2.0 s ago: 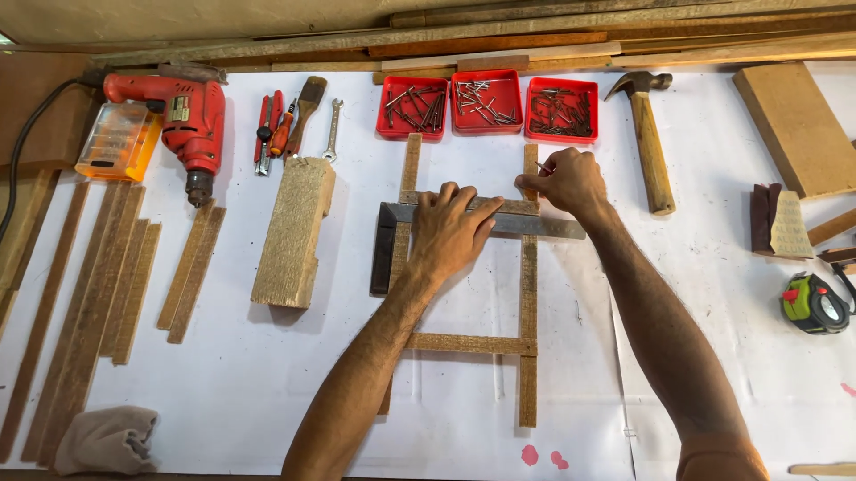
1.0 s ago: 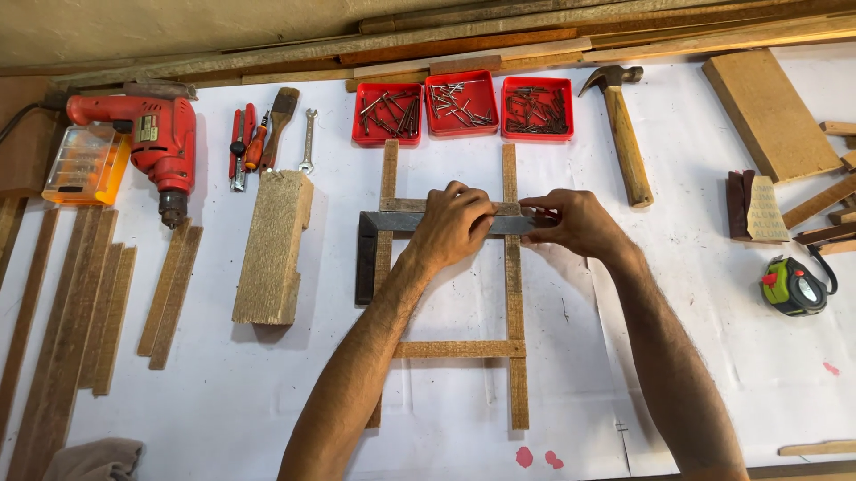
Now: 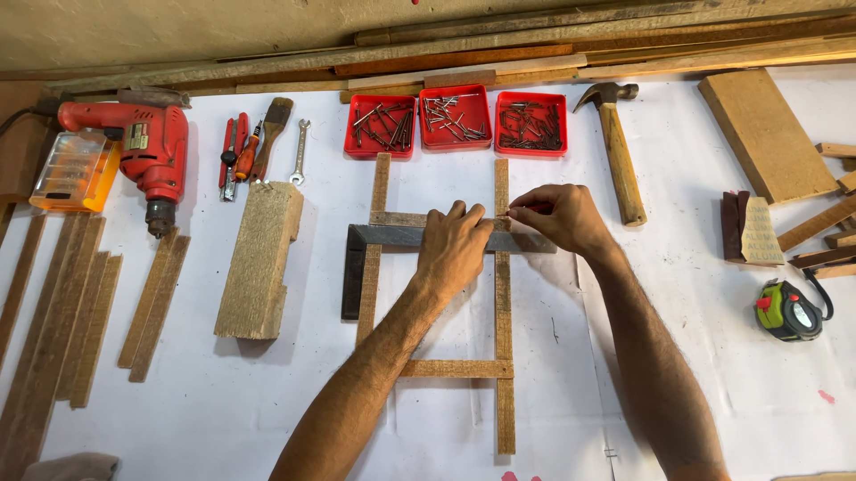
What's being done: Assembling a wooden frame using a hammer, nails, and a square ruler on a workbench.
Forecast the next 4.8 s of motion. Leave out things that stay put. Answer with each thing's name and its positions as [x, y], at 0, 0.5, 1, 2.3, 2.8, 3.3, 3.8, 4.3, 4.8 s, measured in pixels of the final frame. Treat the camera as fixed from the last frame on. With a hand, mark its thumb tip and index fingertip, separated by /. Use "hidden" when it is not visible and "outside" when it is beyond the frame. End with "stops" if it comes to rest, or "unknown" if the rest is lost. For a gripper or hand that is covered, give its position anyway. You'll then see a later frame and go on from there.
ladder-shaped wooden frame: [439, 294] [436, 298] [435, 296] [437, 296] [439, 295] [438, 296] [439, 296] [441, 297] [450, 308]
red pencil: [524, 210] [526, 204] [513, 207] [525, 201] [525, 203] [529, 204] [527, 206] [533, 210] [543, 235]
left hand: [475, 243]/[482, 229] [481, 239]/[487, 223] [480, 238]/[482, 230] [477, 242]/[484, 228] [478, 245]/[486, 228] [478, 250]/[484, 234] [479, 245]/[486, 232] [482, 241]/[489, 233] [493, 224]/[505, 207]
right hand: [516, 212]/[516, 206] [509, 219]/[509, 210] [508, 202]/[508, 202] [517, 199]/[516, 202] [516, 201]/[514, 204] [519, 200]/[517, 205] [516, 202]/[514, 206] [511, 250]/[524, 234] [516, 264]/[538, 250]

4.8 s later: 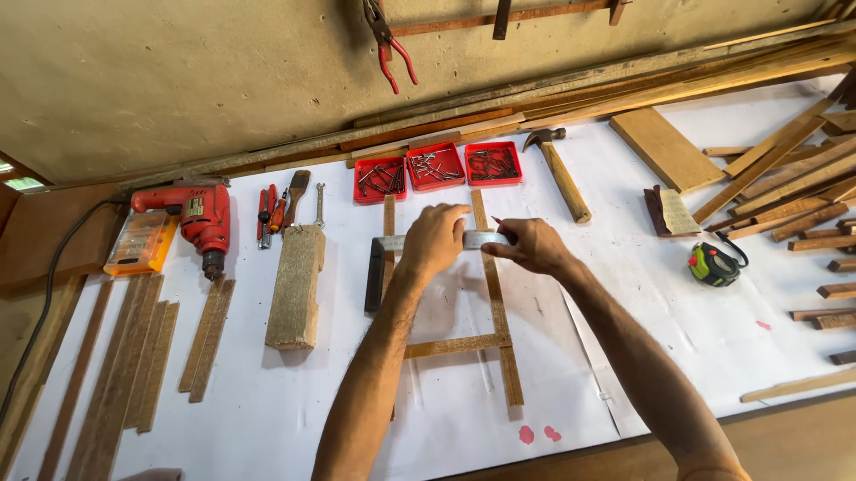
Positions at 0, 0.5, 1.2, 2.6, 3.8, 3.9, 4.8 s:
ladder-shaped wooden frame: [440, 297] [440, 297] [440, 297] [440, 297] [433, 302] [429, 301] [168, 319]
metal try square: [399, 243] [581, 175] [622, 157] [606, 159] [599, 170] stops
red pencil: [499, 222] hidden hidden [596, 197] stops
left hand: [462, 223]/[468, 209] [565, 229]/[559, 207] [595, 230]/[591, 214] [606, 255]/[603, 237] [473, 241]/[466, 267] [472, 240]/[464, 264] [283, 275]/[278, 284]
right hand: [485, 252]/[501, 243] [626, 244]/[648, 255] [623, 210]/[641, 225] [591, 214]/[602, 212] [481, 233]/[481, 250] [479, 230]/[478, 247] [328, 283]/[310, 273]

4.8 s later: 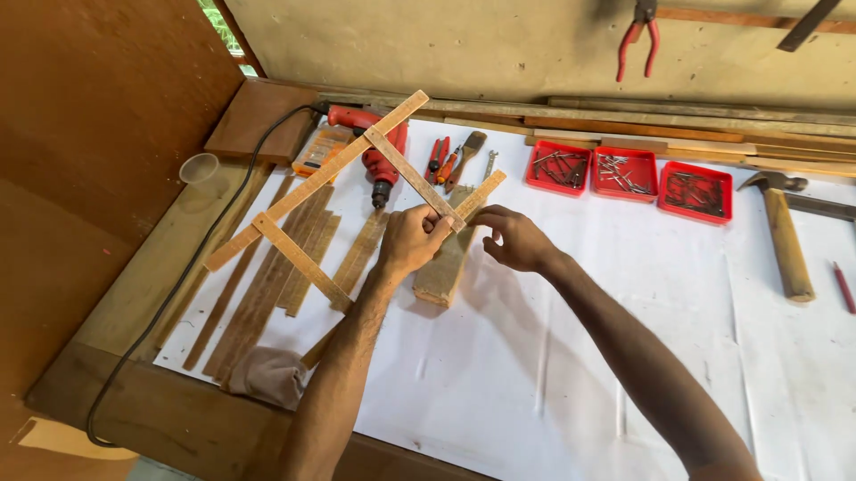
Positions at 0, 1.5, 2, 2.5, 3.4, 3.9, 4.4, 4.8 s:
ladder-shaped wooden frame: [350, 220] [585, 215] [621, 208] [622, 218] [621, 217] [632, 221] [610, 227] [591, 234]
left hand: [450, 219]/[439, 225] [643, 268]/[625, 268] [678, 269]/[680, 259] [675, 293]/[683, 269] [679, 291]/[677, 277] [703, 287]/[688, 271] [701, 203]/[700, 200] [678, 204]/[671, 203]
right hand: [482, 243]/[469, 226] [708, 284]/[745, 282] [735, 277]/[729, 275] [740, 277]/[732, 275] [738, 278]/[731, 275] [754, 263]/[758, 256] [714, 205]/[717, 205] [696, 200]/[719, 204]

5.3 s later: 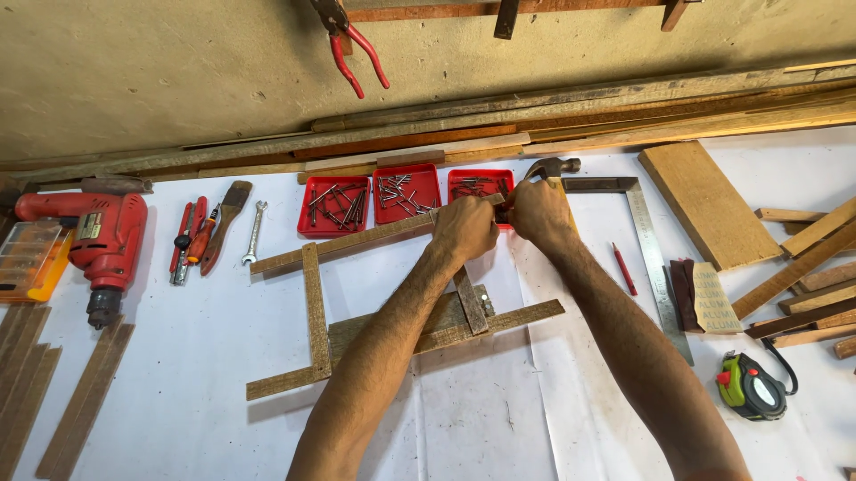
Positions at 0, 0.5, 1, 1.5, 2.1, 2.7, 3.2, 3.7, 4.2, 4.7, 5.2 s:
ladder-shaped wooden frame: [393, 291] [393, 292] [392, 292] [387, 294] [384, 293] [380, 290] [381, 290] [348, 335] [346, 340] [348, 327] [348, 325]
small nail: hidden hidden hidden hidden hidden [504, 215] [488, 255] [470, 301] [449, 353] [456, 346] [452, 343]
left hand: [484, 225]/[480, 226] [486, 228]/[481, 230] [485, 230]/[481, 230] [492, 232]/[485, 234] [507, 217]/[499, 215] [509, 226]/[504, 217] [429, 310]/[420, 304] [403, 351]/[398, 345] [450, 363]/[444, 358] [451, 364]/[444, 364] [440, 355]/[436, 355]
right hand: [510, 212]/[508, 208] [514, 205]/[524, 211] [510, 216]/[519, 212] [513, 223]/[522, 215] [514, 199]/[524, 202] [513, 214]/[517, 219] [482, 350]/[475, 279] [462, 377]/[443, 352] [463, 369]/[456, 354] [473, 368]/[473, 349] [468, 370]/[467, 351]

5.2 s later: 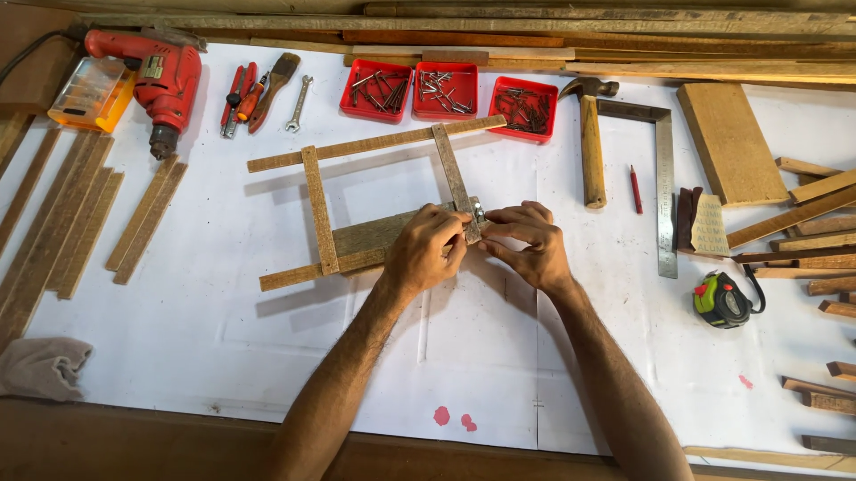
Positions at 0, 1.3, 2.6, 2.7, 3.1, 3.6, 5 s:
ladder-shaped wooden frame: [388, 196] [389, 197] [389, 196] [390, 197] [390, 198] [400, 206] [405, 217]
claw hammer with wooden handle: [591, 143] [591, 143] [591, 143] [591, 143] [591, 143] [591, 143] [617, 151]
left hand: [461, 236]/[459, 234] [466, 239]/[466, 230] [476, 233]/[473, 227] [476, 235]/[474, 228] [475, 239]/[472, 230] [476, 234]/[476, 214] [589, 178]/[586, 164]
right hand: [483, 252]/[485, 236] [487, 249]/[485, 235] [485, 246]/[485, 232] [485, 250]/[486, 230] [482, 253]/[473, 229] [515, 254]/[511, 207] [608, 147]/[618, 151]

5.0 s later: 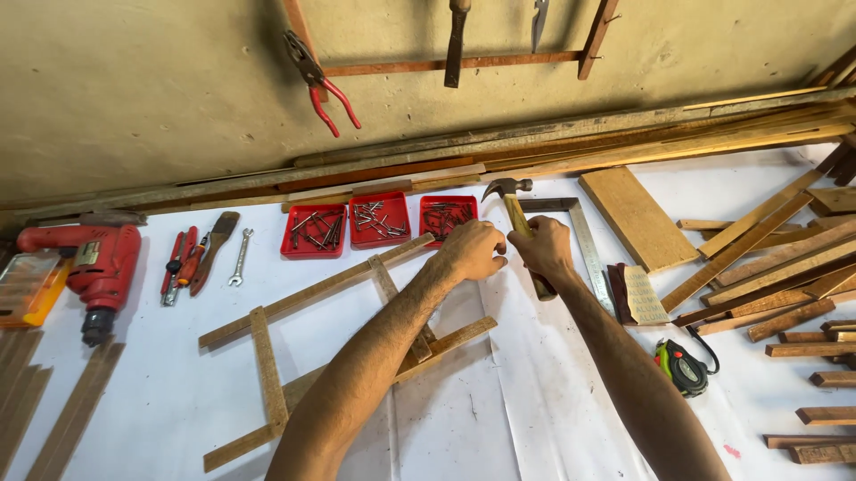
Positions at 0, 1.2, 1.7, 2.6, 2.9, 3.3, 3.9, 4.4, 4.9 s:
ladder-shaped wooden frame: [337, 341] [325, 323] [322, 323] [330, 322] [332, 325] stops
claw hammer with wooden handle: [523, 235] [456, 336] [456, 339] [462, 351] [471, 381] [470, 379] [463, 375] [470, 367] [475, 363]
left hand: [503, 265]/[498, 253] [412, 358]/[405, 333] [411, 356]/[407, 341] [415, 364]/[406, 349] [418, 356]/[408, 350] [419, 348]/[411, 349] [420, 352]/[412, 350] stops
right hand: [513, 234]/[524, 235] [432, 349]/[436, 324] [430, 350]/[433, 329] [441, 351]/[453, 317] [450, 389]/[454, 348] [449, 383]/[454, 346] [444, 377]/[441, 341] [449, 368]/[446, 343] [455, 369]/[451, 341]

